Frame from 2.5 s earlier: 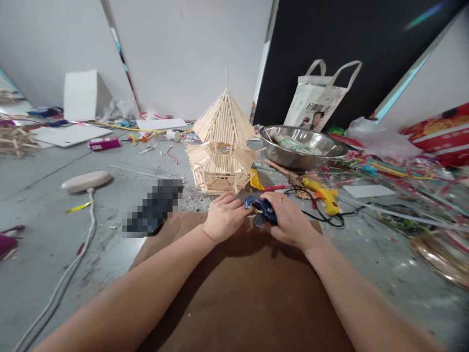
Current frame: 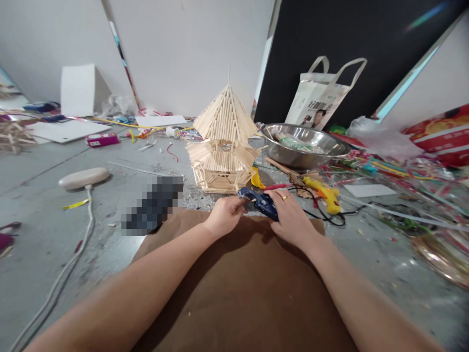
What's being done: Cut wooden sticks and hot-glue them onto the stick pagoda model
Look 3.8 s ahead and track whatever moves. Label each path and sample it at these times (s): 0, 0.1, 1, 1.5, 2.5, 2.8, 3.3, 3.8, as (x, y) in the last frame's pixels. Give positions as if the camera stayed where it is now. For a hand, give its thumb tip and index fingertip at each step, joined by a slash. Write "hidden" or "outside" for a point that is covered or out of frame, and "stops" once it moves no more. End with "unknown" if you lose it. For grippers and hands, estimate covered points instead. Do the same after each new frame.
left hand: (238, 209)/(250, 208) (238, 209)/(250, 208) (238, 207)/(248, 208) (239, 206)/(243, 212) (247, 202)/(247, 209) stops
right hand: (274, 217)/(265, 194) (275, 218)/(264, 195) (273, 216)/(265, 197) (274, 217)/(266, 198) (268, 217)/(268, 206) (268, 216)/(269, 207) (268, 216)/(270, 208) (267, 216)/(268, 204)

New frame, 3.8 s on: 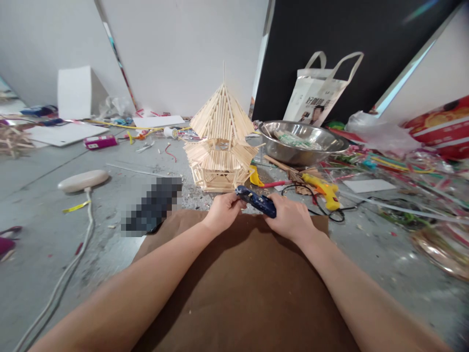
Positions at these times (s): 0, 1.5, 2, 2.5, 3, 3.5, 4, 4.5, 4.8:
blue cutting pliers: (266, 205) (267, 209) (268, 211) (268, 211) (270, 208) (274, 200) (268, 203) stops
short wooden stick: (243, 198) (244, 205) (245, 207) (244, 207) (246, 207) (241, 195) (224, 160) (227, 143) (228, 142)
left hand: (243, 202)/(244, 208) (250, 207)/(245, 218) (251, 210)/(247, 220) (250, 212)/(247, 223) (250, 206)/(247, 217) (246, 198)/(240, 207) (234, 159)/(235, 169) (237, 139)/(236, 147) (238, 138)/(233, 146)
right hand: (266, 214)/(267, 202) (267, 215)/(264, 202) (265, 218)/(262, 205) (266, 218)/(263, 206) (266, 215)/(268, 206) (274, 208)/(274, 189) (263, 212)/(267, 193) stops

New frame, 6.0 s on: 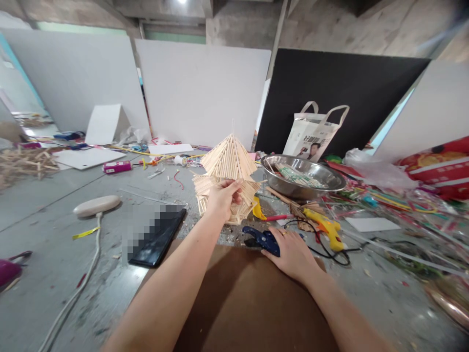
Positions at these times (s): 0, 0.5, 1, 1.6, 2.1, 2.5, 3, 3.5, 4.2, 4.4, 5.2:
yellow hot glue gun: (327, 226) (327, 226) (327, 226) (327, 226) (326, 225) (320, 211) (309, 184) (284, 179) (277, 177) stops
left hand: (244, 180)/(238, 186) (243, 178)/(237, 186) (243, 180)/(237, 185) (246, 182)/(239, 187) (246, 185)/(246, 195) stops
right hand: (265, 249)/(268, 230) (264, 251)/(267, 228) (264, 252)/(268, 229) (272, 239)/(269, 225) (318, 226)/(329, 236) unknown

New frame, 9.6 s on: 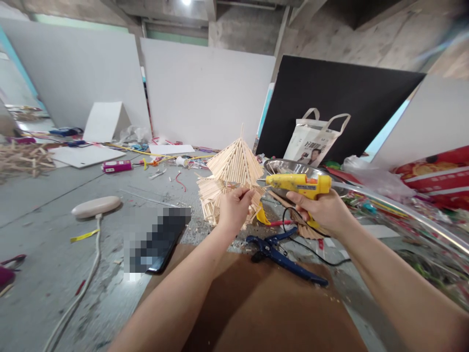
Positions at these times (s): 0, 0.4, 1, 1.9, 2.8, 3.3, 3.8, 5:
yellow hot glue gun: (301, 185) (299, 189) (299, 190) (289, 185) (289, 185) (289, 185) (288, 184) hidden
left hand: (253, 191)/(254, 199) (248, 187)/(248, 200) (248, 184)/(250, 196) (251, 184)/(250, 193) (252, 186)/(249, 193) (253, 186)/(249, 192) stops
right hand: (287, 196)/(297, 202) (286, 199)/(291, 200) (286, 200)/(291, 202) (275, 194)/(284, 201) (274, 196)/(280, 198) stops

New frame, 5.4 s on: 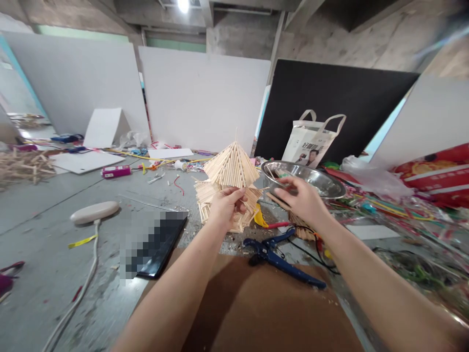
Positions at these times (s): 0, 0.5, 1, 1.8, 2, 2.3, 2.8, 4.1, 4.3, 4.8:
left hand: (247, 189)/(241, 193) (245, 190)/(243, 193) (245, 191)/(243, 193) (245, 187)/(244, 192) (245, 187)/(243, 192) (245, 187)/(243, 192) (254, 196)/(255, 197) (244, 186)/(240, 194) stops
right hand: (276, 188)/(278, 182) (240, 180)/(244, 161) (240, 179)/(244, 161) (241, 180)/(245, 161) (241, 181)/(245, 161) (241, 181)/(245, 161) (241, 182)/(245, 162) (242, 176)/(240, 164) stops

